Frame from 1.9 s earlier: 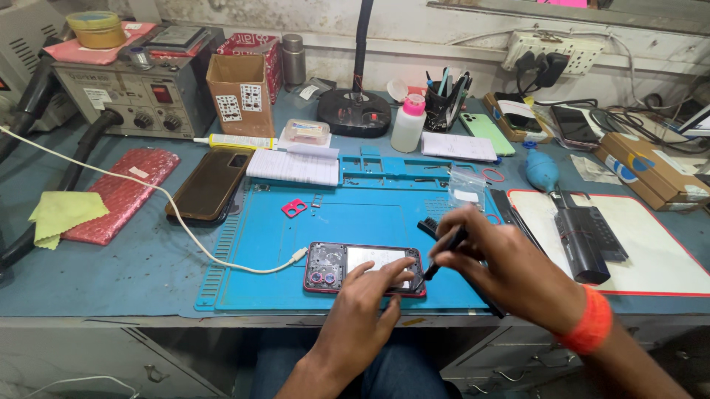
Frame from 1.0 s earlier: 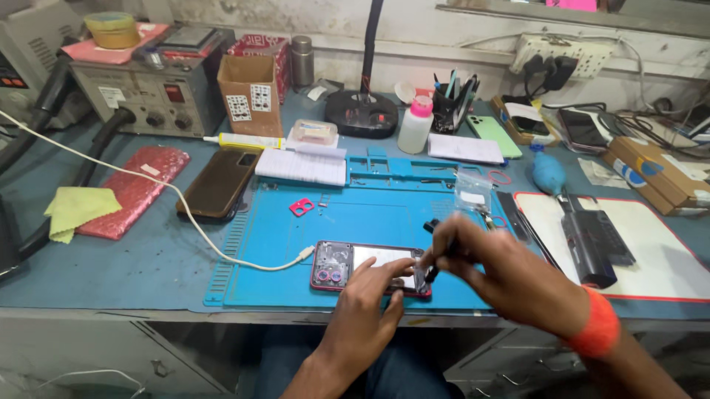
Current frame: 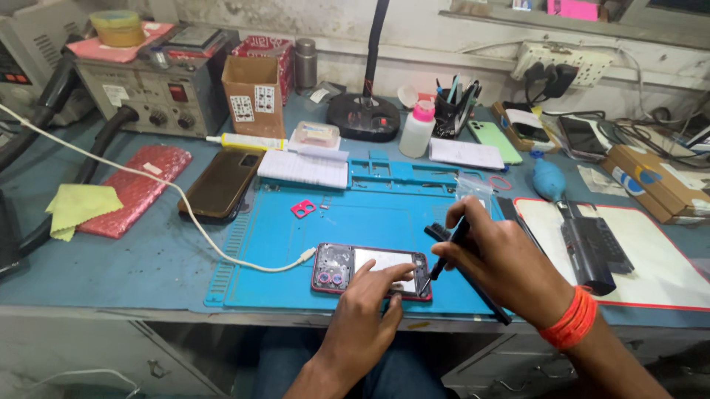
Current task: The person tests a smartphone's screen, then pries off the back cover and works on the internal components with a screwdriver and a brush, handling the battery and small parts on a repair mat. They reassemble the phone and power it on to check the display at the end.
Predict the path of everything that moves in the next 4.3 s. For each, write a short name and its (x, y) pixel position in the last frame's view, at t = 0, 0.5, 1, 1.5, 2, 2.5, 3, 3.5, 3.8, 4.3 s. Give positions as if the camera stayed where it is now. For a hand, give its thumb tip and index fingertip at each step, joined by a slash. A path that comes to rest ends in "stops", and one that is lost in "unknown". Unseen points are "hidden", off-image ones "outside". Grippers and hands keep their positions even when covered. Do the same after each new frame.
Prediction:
left hand: (400, 299)/(411, 267) (401, 298)/(413, 267) (338, 250)/(345, 228) (311, 217)/(313, 210) (321, 216)/(322, 211) (323, 214)/(318, 209) (315, 214)/(314, 207) stops
right hand: (439, 253)/(455, 231) (432, 260)/(439, 236) (445, 263)/(452, 240) (435, 258)/(440, 232) (435, 259)/(440, 230) (435, 257)/(441, 228) (436, 256)/(440, 224) (435, 256)/(441, 225) (438, 259)/(441, 229) (444, 262)/(447, 238)

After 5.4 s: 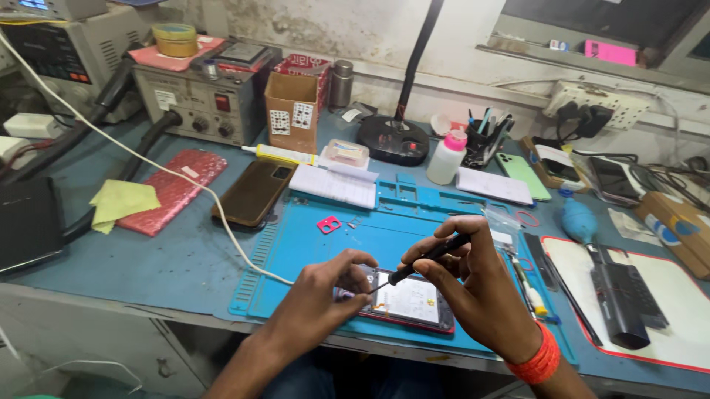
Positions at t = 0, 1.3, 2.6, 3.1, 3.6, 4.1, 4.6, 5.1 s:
black precision screwdriver: (419, 263) (398, 272) (393, 262) (377, 290) (385, 275) (378, 275) (378, 268) (489, 255)
left hand: (370, 299)/(374, 269) (358, 318)/(371, 283) (339, 283)/(347, 267) (345, 283)/(350, 267) (366, 320)/(358, 262) stops
right hand: (420, 265)/(442, 237) (393, 276)/(403, 243) (377, 263)/(392, 243) (373, 278)/(378, 258) (377, 276)/(381, 250) (363, 278)/(373, 253) (362, 266)/(372, 235) (494, 257)/(509, 253)

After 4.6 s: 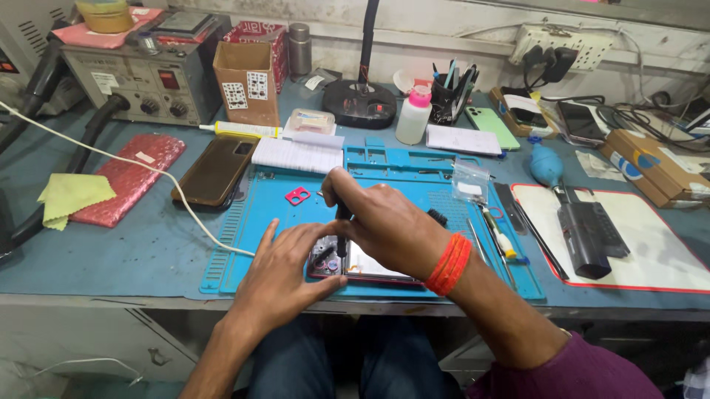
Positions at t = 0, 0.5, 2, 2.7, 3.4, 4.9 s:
red smartphone with back cover removed: (366, 263) (367, 256) (366, 235) (394, 217) (387, 217) (391, 206)
black precision screwdriver: (343, 229) (455, 205) (467, 237) stops
left hand: (342, 283)/(327, 226) (342, 284)/(330, 228) (368, 255)/(341, 202) (367, 204)/(388, 199) (364, 202)/(382, 195) (362, 201)/(368, 182)
right hand: (331, 231)/(336, 198) (462, 207)/(476, 202) (374, 272)/(369, 219) (425, 200)/(375, 202) (422, 211)/(372, 215) (421, 217)/(393, 215)

